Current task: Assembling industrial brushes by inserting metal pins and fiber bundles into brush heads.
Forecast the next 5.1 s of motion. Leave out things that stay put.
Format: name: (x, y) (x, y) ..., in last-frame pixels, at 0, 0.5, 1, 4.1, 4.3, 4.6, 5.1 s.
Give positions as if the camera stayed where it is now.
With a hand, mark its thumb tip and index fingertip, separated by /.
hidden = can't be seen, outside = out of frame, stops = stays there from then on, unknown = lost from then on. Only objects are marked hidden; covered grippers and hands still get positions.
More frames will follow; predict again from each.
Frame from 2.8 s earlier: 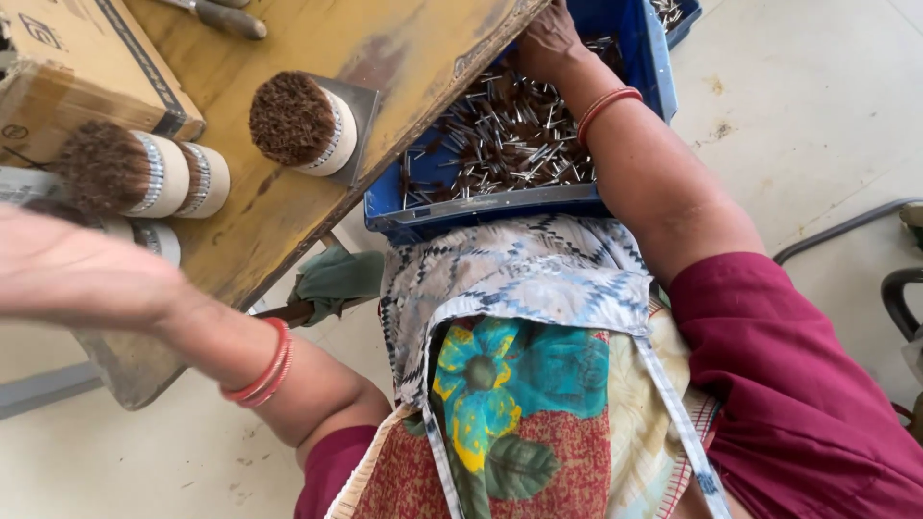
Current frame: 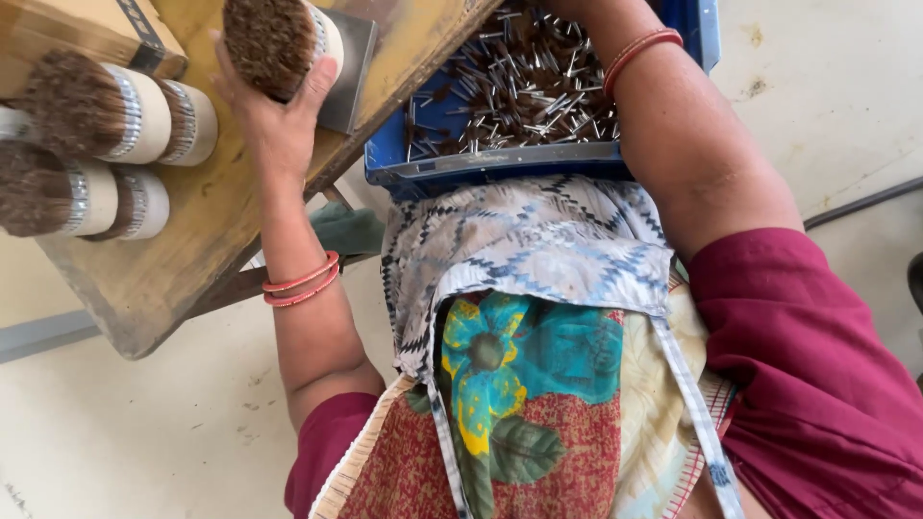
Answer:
brown bristle bundle in a tape ring: (281, 43) (207, 55) (277, 112) (272, 339) stops
left hand: (329, 72)/(236, 27) (282, 86)/(224, 32) (348, 136)/(247, 67) (599, 144)/(591, 105) (594, 219)/(604, 120) (570, 197)/(583, 155) (614, 115)/(621, 135)

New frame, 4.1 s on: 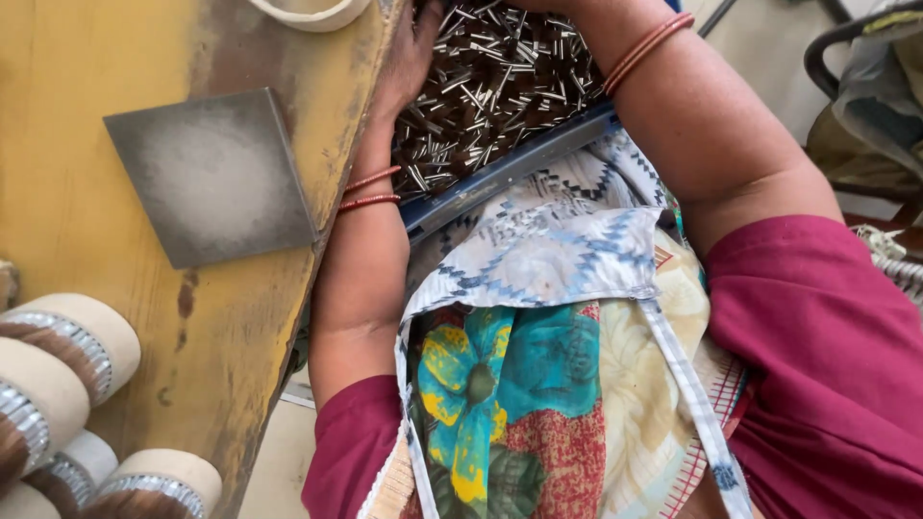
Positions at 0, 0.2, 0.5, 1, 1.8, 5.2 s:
left hand: (453, 27)/outside (482, 119)/outside (448, 103)/(442, 47) outside/(472, 8) (481, 24)/(476, 17) (438, 42)/(426, 24)

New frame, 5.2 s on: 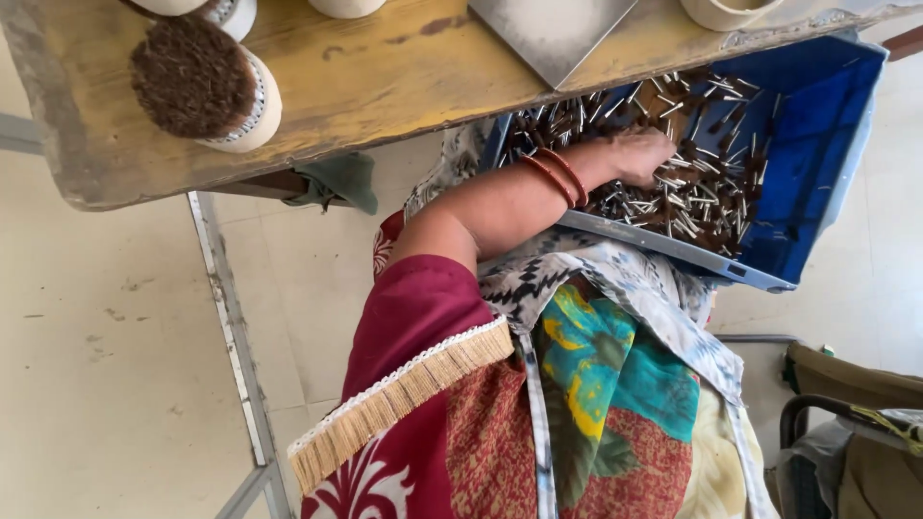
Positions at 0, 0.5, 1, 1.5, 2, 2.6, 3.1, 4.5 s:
handful of bristle tufts with metal ferrules: hidden hidden hidden (728, 142) (732, 142) (724, 122) (726, 156) (725, 120)
left hand: (655, 179)/(659, 164) (662, 184)/(672, 168) (711, 184)/(698, 166) (721, 171)/(724, 155) (696, 161)/(700, 143) (713, 143)/(709, 139) (720, 155)/(713, 160) (717, 127)/(706, 138)

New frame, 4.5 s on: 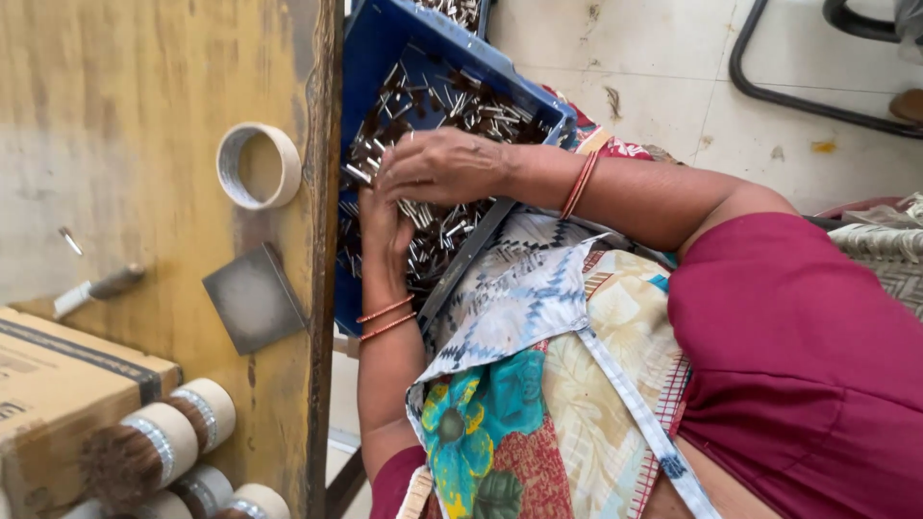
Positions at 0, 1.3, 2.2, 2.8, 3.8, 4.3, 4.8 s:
left hand: (383, 158)/(399, 154) (356, 151)/(393, 142) (367, 156)/(390, 143) (409, 165)/(400, 155) (382, 157)/(398, 147) (369, 155)/(389, 145) (417, 165)/(405, 145)
right hand: (397, 197)/(383, 186) (401, 186)/(378, 178) (403, 184)/(379, 170) (420, 200)/(378, 183) (396, 207)/(380, 182) (399, 175)/(387, 155) (408, 212)/(352, 157)

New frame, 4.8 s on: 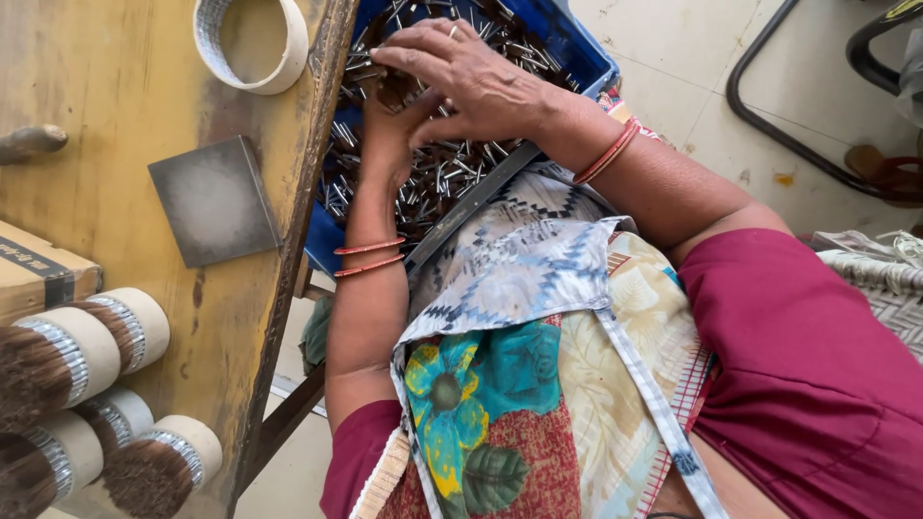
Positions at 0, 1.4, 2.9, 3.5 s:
left hand: (437, 95)/(426, 68) (429, 81)/(418, 64) (433, 89)/(426, 74) (423, 82)/(421, 68)
right hand: (423, 145)/(376, 61) (428, 78)/(411, 58) (424, 89)/(398, 61) (422, 95)/(424, 74)

